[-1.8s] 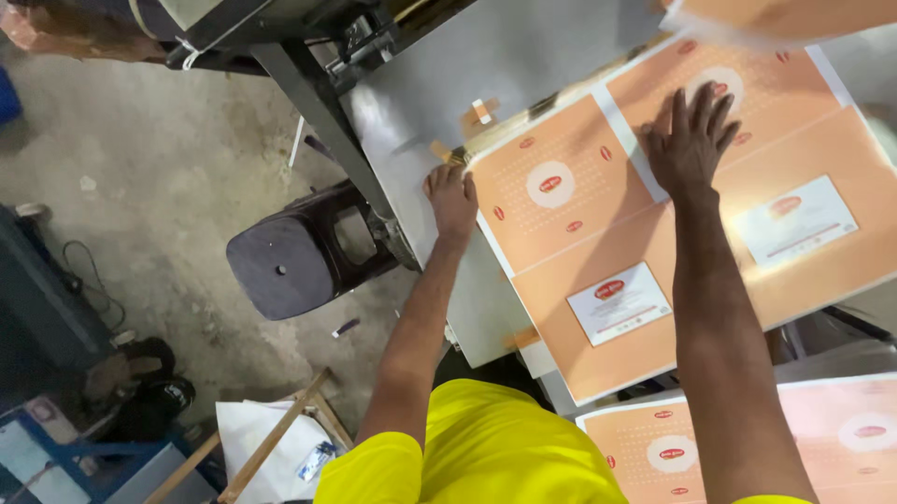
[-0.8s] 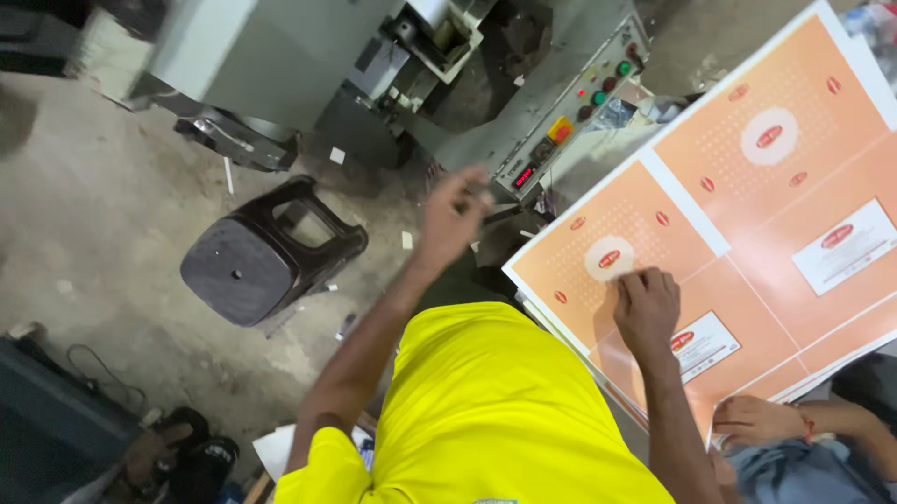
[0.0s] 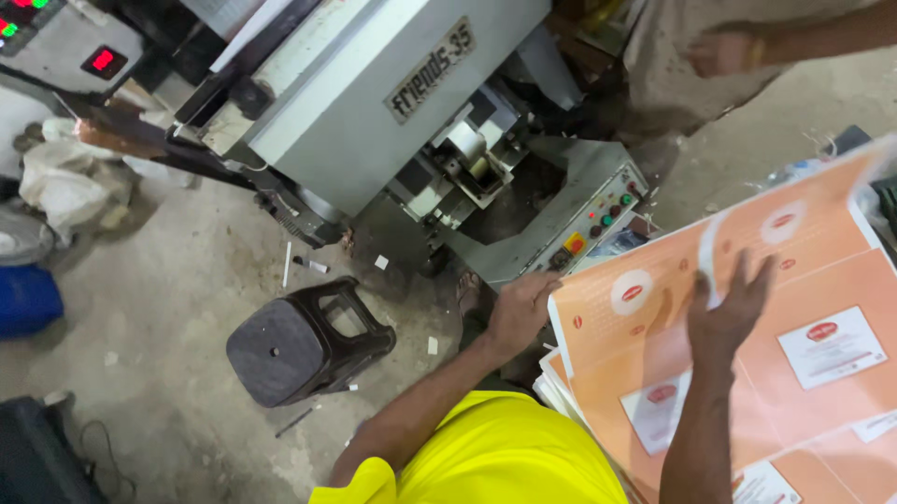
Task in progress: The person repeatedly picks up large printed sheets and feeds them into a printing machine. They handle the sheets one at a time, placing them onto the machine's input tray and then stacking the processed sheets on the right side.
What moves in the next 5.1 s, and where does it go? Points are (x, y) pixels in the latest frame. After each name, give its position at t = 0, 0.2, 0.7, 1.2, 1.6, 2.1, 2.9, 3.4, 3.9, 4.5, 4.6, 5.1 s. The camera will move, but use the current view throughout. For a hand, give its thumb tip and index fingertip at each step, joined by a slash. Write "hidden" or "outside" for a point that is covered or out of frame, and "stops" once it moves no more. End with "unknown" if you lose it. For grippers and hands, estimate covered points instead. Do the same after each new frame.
orange printed sheet: (736, 329) (693, 254) (541, 111) (417, 83) outside outside outside outside hidden hidden hidden hidden
orange printed sheet: (827, 473) (827, 473) (827, 473) (827, 473) (827, 473) (753, 369) (716, 239) (548, 107) (469, 115) (351, 117) stops
orange printed sheet: hidden hidden hidden hidden hidden hidden (791, 348) (791, 348) (791, 348) (791, 348) (791, 348) (762, 354)
left hand: (554, 284)/(557, 276) (500, 217)/(504, 207) (406, 174)/(405, 174) (362, 180)/(357, 177) (340, 134)/(337, 126) (556, 359)/(552, 327) (508, 221)/(515, 206) (411, 163)/(407, 161) (370, 179)/(363, 174) (413, 205)/(414, 193) (494, 268)/(488, 244) (553, 325)/(554, 316)
right hand: (699, 273)/(745, 252) (729, 158)/(797, 126) (507, 80)/(525, 55) (462, 115)/(469, 79) (621, 258)/(622, 255) (665, 350)/(668, 353) (760, 151)/(826, 118) (520, 56)/(542, 22) (467, 107)/(473, 68) (665, 345)/(666, 343) (658, 370)/(661, 368) (677, 429)/(676, 394)

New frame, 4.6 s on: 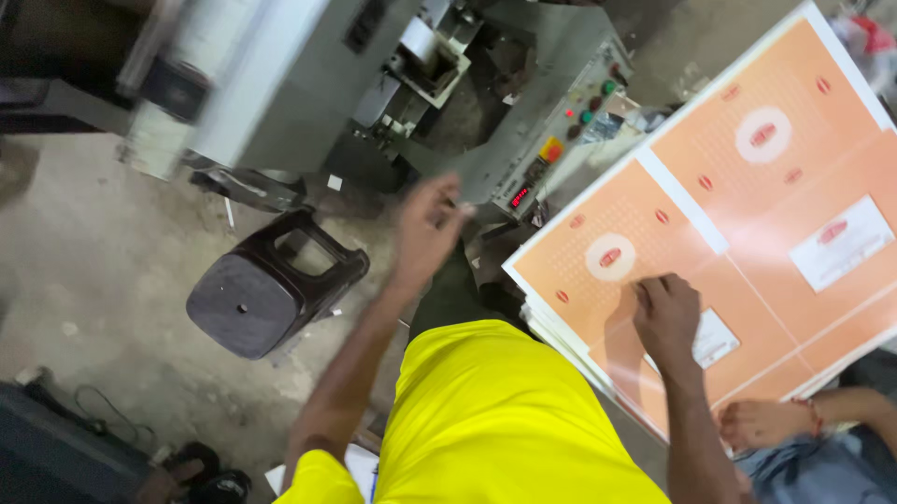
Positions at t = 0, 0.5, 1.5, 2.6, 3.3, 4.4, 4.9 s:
orange printed sheet: (725, 255) (796, 299) (583, 18) outside outside outside hidden
orange printed sheet: hidden hidden (662, 129) (662, 129) (828, 338) outside outside
left hand: (465, 211)/(453, 182) (536, 259)/(535, 248) (352, 80)/(350, 77) (259, 94)/(254, 76) (551, 275)/(553, 263) (344, 94)/(338, 90) (277, 92)/(267, 86)
right hand: (642, 283)/(645, 281) (680, 387)/(680, 355) outside (627, 234)/(644, 208) (633, 273)/(658, 258) outside (439, 16)/outside

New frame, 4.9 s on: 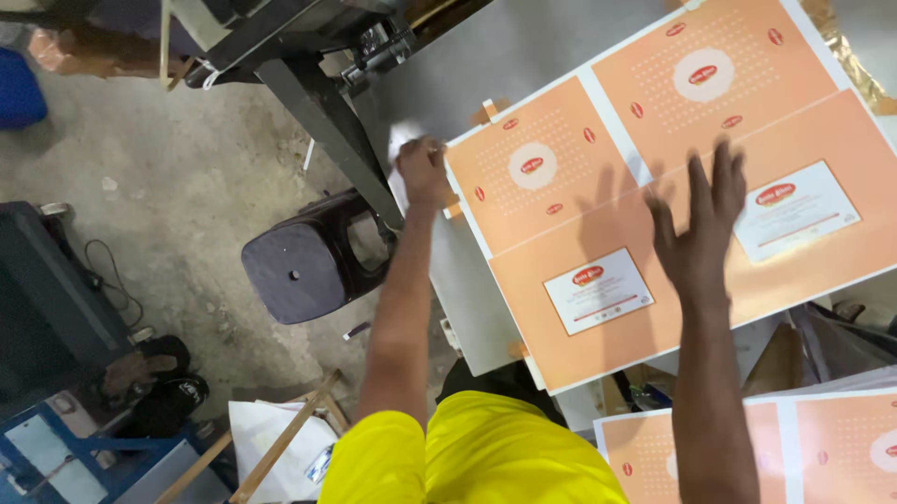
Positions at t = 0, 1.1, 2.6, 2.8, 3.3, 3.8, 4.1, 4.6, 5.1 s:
orange printed sheet: (788, 455) outside (656, 179) (697, 156) (697, 156) (697, 156) (697, 156) (697, 156) hidden
orange printed sheet: hidden hidden (791, 483) (791, 483) (791, 483) outside outside outside (744, 238)
left hand: (444, 141)/(437, 131) (623, 437)/(626, 428) (466, 153)/(458, 142) (432, 135)/(427, 120) (597, 377)/(609, 366) (604, 437)/(607, 425) (656, 467)/(672, 458) (662, 329)/(672, 311) (509, 175)/(503, 166)
right hand: (653, 197)/(695, 150) (675, 467)/(709, 469) (633, 121)/(679, 69) (683, 226)/(730, 189) outside (671, 483)/(712, 485) (759, 478)/(818, 491) outside (683, 114)/(738, 70)

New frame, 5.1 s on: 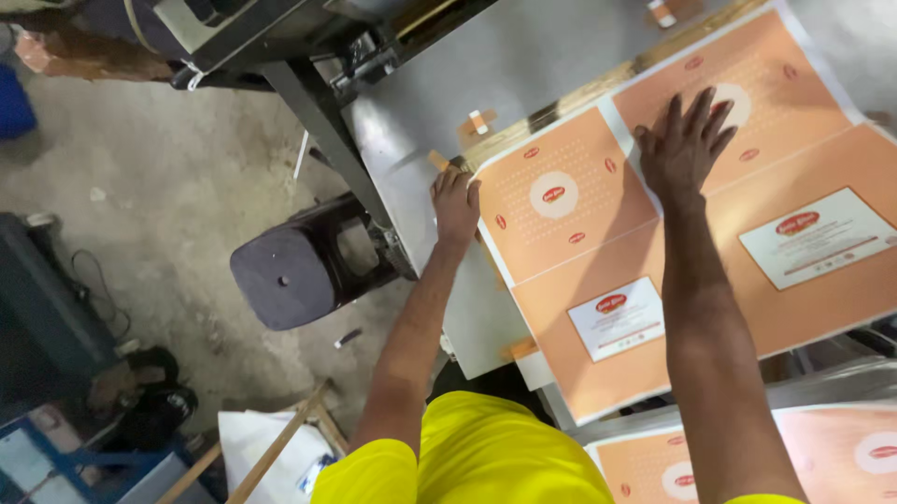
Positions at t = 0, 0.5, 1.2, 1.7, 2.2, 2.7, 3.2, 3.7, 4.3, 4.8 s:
orange printed sheet: (666, 217) (574, 181) (574, 181) (574, 181) (574, 181) (574, 181) hidden hidden hidden hidden
orange printed sheet: (799, 459) (799, 459) (762, 444) (777, 482) outside (692, 246) (586, 164) stops
orange printed sheet: hidden hidden hidden hidden (782, 475) (782, 475) (782, 475) (782, 475) (763, 478) outside
left hand: (480, 175)/(474, 167) (410, 132)/(402, 122) (600, 420)/(604, 395) (629, 432)/(633, 421) (618, 350)/(628, 336) (487, 183)/(484, 174) (409, 144)/(404, 130) (570, 369)/(575, 347) (604, 428)/(609, 418) (662, 452)/(683, 442)
right hand: (634, 115)/(681, 73) (668, 263)/(709, 235) (650, 462)/(690, 457) (704, 456)/(747, 458) outside (647, 143)/(693, 106) (652, 204)/(693, 160) (690, 481)/(728, 475) (675, 463)/(719, 465) outside

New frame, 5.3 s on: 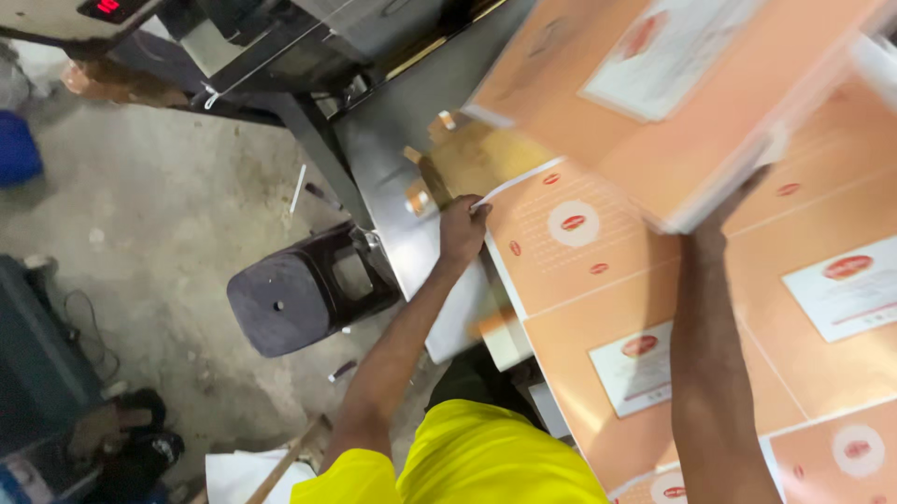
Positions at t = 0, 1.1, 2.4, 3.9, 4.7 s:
orange printed sheet: (722, 259) (533, 95) (533, 95) hidden hidden
orange printed sheet: (827, 459) (827, 459) (790, 380) hidden hidden
left hand: (490, 201)/(487, 198) (546, 320)/(551, 304) (587, 308)/(594, 293) (577, 363)/(573, 325) (625, 442)/(634, 431)
right hand: (664, 144)/(712, 109) (671, 451)/(706, 439) outside (635, 447)/(672, 432) (727, 441)/(786, 449)

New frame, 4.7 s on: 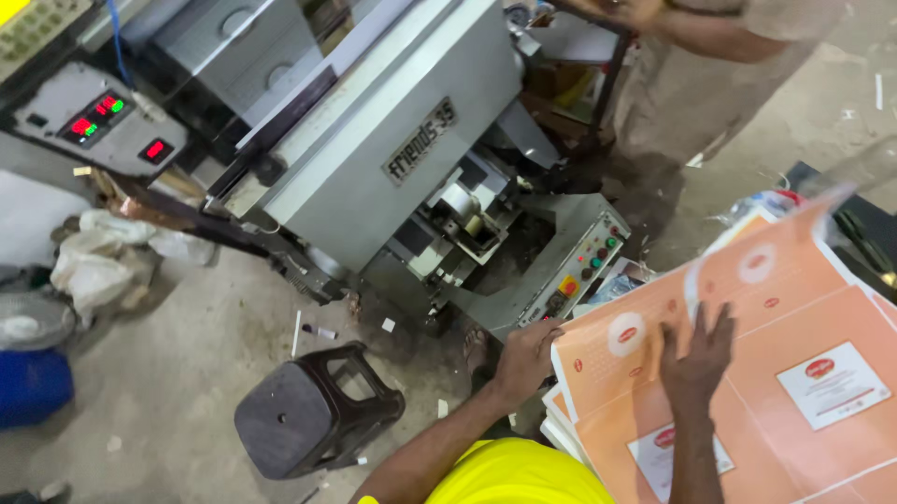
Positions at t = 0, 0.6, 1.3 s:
orange printed sheet: (729, 364) (438, 107) (416, 156)
left hand: (555, 332)/(559, 322) (424, 208)/(425, 207) (372, 246)/(366, 242)
right hand: (664, 326)/(702, 304) (549, 121)/(576, 88) (450, 182)/(455, 154)

